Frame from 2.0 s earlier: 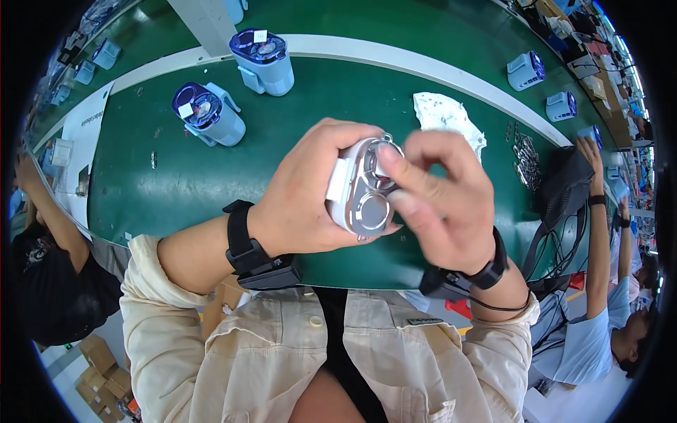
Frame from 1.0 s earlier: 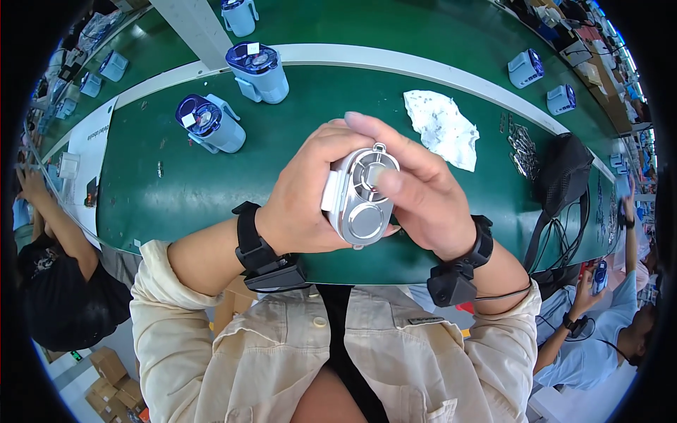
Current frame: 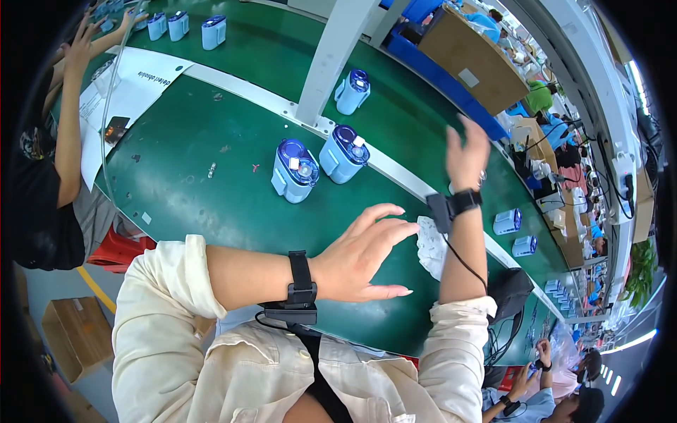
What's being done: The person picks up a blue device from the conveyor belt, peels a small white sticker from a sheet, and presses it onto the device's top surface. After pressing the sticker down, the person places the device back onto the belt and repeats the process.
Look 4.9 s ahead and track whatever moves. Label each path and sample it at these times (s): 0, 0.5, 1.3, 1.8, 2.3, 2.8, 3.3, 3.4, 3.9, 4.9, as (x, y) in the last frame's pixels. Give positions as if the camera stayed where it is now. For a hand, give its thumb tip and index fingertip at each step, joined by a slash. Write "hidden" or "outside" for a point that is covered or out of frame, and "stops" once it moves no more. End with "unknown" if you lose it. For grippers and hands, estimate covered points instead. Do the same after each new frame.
white device with silver top: (460, 208) (485, 198) stops
light blue device with dark blue top: (344, 153) (344, 153) (380, 282) (370, 264) (369, 262) (368, 263) (366, 271) (364, 270) (365, 280) (371, 274)
left hand: (401, 290)/(418, 226) (404, 288)/(418, 230) (377, 314)/(415, 247) (383, 291)/(403, 224) (382, 276)/(398, 223) (389, 299)/(399, 229) (382, 305)/(392, 240) (384, 307)/(390, 240) (378, 310)/(395, 244) (380, 303)/(396, 241)
right hand: (445, 131)/(458, 116) (361, 124)/(374, 107) (417, 298)/(421, 270) (411, 268)/(416, 261) (410, 262)/(418, 251) (420, 253)/(420, 223) (406, 254)/(384, 223) (413, 250)/(383, 219) (405, 266)/(386, 233) (406, 266)/(391, 239)

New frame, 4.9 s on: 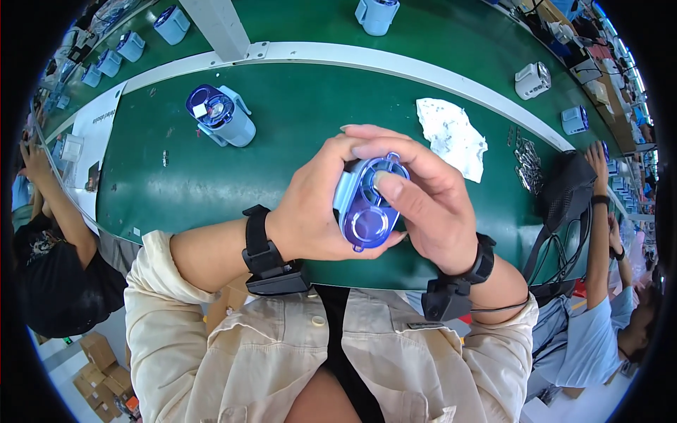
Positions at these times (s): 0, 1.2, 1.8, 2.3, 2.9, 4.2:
light blue device with dark blue top: (370, 201) (423, 20) stops
light blue device with dark blue top: (221, 115) (221, 115) (399, 170) (362, 167) (361, 176) (355, 165)
left hand: (387, 239)/(374, 150) (400, 269)/(420, 206) (377, 241)/(417, 176) (383, 214)/(374, 115) (377, 202)/(365, 115) (369, 182)/(350, 110)
right hand: (389, 187)/(357, 151) (304, 49)/(292, 8) (442, 183)/(339, 88) (410, 202)/(408, 127) (401, 166)/(406, 151) (383, 133)/(337, 105)

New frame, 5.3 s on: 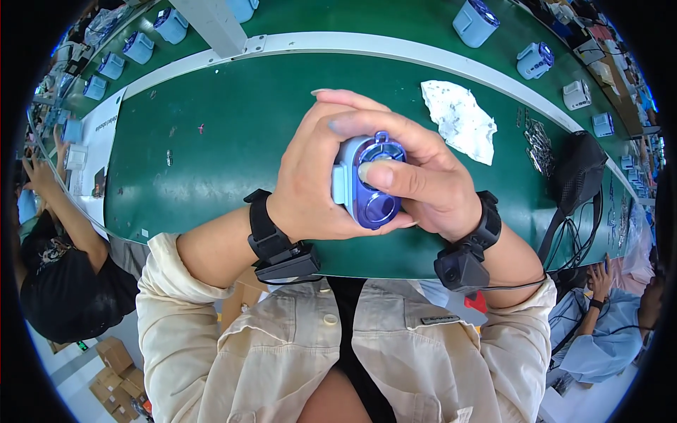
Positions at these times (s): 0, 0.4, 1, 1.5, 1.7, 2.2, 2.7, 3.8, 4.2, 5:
light blue device with dark blue top: (367, 180) (364, 170) (366, 165) (366, 167) (368, 118) (469, 16) stops
light blue device with dark blue top: (242, 8) (242, 8) (242, 8) (242, 8) (242, 8) (242, 8) hidden (352, 206) (365, 156) (361, 154)
left hand: (404, 212)/(380, 121) (398, 222)/(372, 120) (397, 218)/(374, 116) (397, 223)/(384, 114) (401, 191)/(356, 81) (407, 171)/(349, 71) (403, 184)/(356, 106) (363, 265)/(434, 133) (387, 183)/(373, 109) (376, 183)/(362, 109)
right hand: (376, 170)/(329, 110) (387, 134)/(336, 99) (376, 139)/(341, 107) (384, 155)/(346, 124) (408, 72)/(375, 65) outside outside (441, 234)/(340, 125) (424, 149)/(400, 118) (403, 149)/(410, 140)

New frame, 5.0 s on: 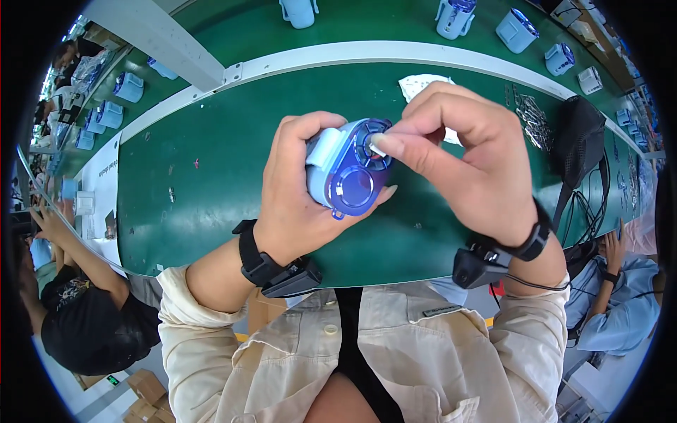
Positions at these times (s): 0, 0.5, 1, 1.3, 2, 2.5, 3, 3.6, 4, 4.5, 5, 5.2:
light blue device with dark blue top: (349, 167) (338, 161) (340, 144) (357, 168) (360, 199) (356, 182) (357, 193) stops
left hand: (374, 193)/(344, 121) (368, 173)/(322, 117) (368, 179)/(321, 100) (387, 203)/(340, 116) (398, 230)/(358, 144) (395, 215)/(352, 135) (393, 228)/(350, 141) (397, 237)/(346, 139) (400, 234)/(352, 139) (396, 222)/(351, 136) (394, 227)/(348, 142) (393, 226)/(345, 140)
right hand: (390, 154)/(396, 144) (377, 145)/(384, 131) (379, 146)/(375, 111) (373, 128)/(342, 90) (364, 176)/(312, 124) (356, 150)/(316, 122) (361, 178)/(318, 129) (371, 158)/(327, 120) (366, 169)/(334, 123) (362, 158)/(330, 117) (371, 173)/(331, 120) (373, 170)/(330, 117)

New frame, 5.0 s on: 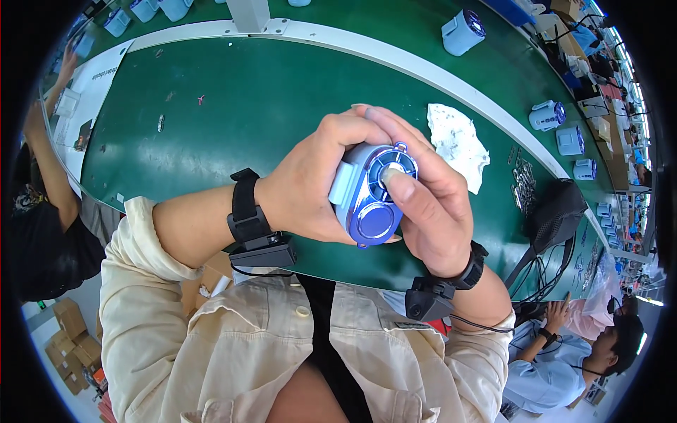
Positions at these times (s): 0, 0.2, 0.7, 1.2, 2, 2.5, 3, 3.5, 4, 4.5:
light blue device with dark blue top: (372, 194) (371, 193) (371, 194) (367, 189) (366, 134) (439, 23) (461, 40) stops
light blue device with dark blue top: (299, 2) (299, 2) (299, 2) (299, 2) (299, 2) (299, 2) outside (376, 182) (373, 185) (366, 170)
left hand: (379, 234)/(380, 142) (380, 232)/(380, 139) (379, 240)/(378, 141) (379, 235)/(377, 137) (382, 186)/(358, 70) (383, 148)/(348, 52) (371, 122)/(326, 42) (387, 232)/(400, 122) (380, 232)/(394, 134) (377, 211)/(376, 119)
right hand: (397, 180)/(370, 115) (400, 179)/(370, 111) (388, 186)/(371, 116) (390, 171)/(373, 116) (348, 173)/(378, 82) (422, 16)/outside (359, 12)/outside (426, 218)/(428, 135) (416, 192)/(427, 175) (403, 162)/(412, 151)

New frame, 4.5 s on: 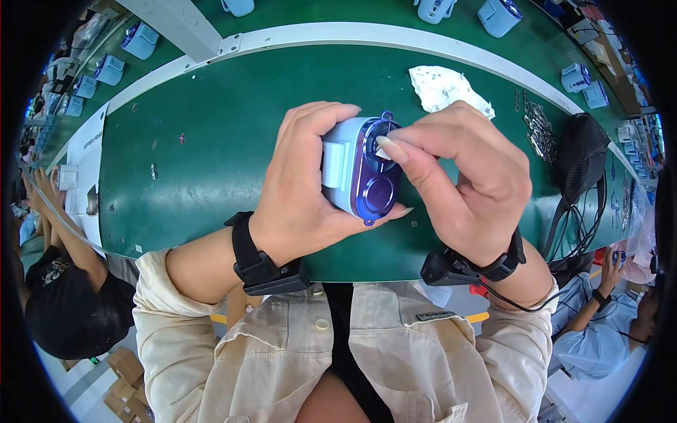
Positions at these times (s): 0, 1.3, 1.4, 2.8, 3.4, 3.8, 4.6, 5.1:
light blue device with dark blue top: (361, 167) (367, 178) (366, 180) (370, 189) (376, 189) (371, 187) (417, 21) (442, 1)
left hand: (388, 205)/(354, 108) (393, 227)/(371, 124) (392, 230)/(371, 125) (390, 244)/(375, 123) (393, 244)/(378, 133) unknown
right hand: (396, 148)/(402, 134) (383, 147)/(338, 111) (386, 143)/(336, 110) (392, 159)/(337, 115) (392, 167)/(343, 117) (402, 140)/(338, 108) outside outside

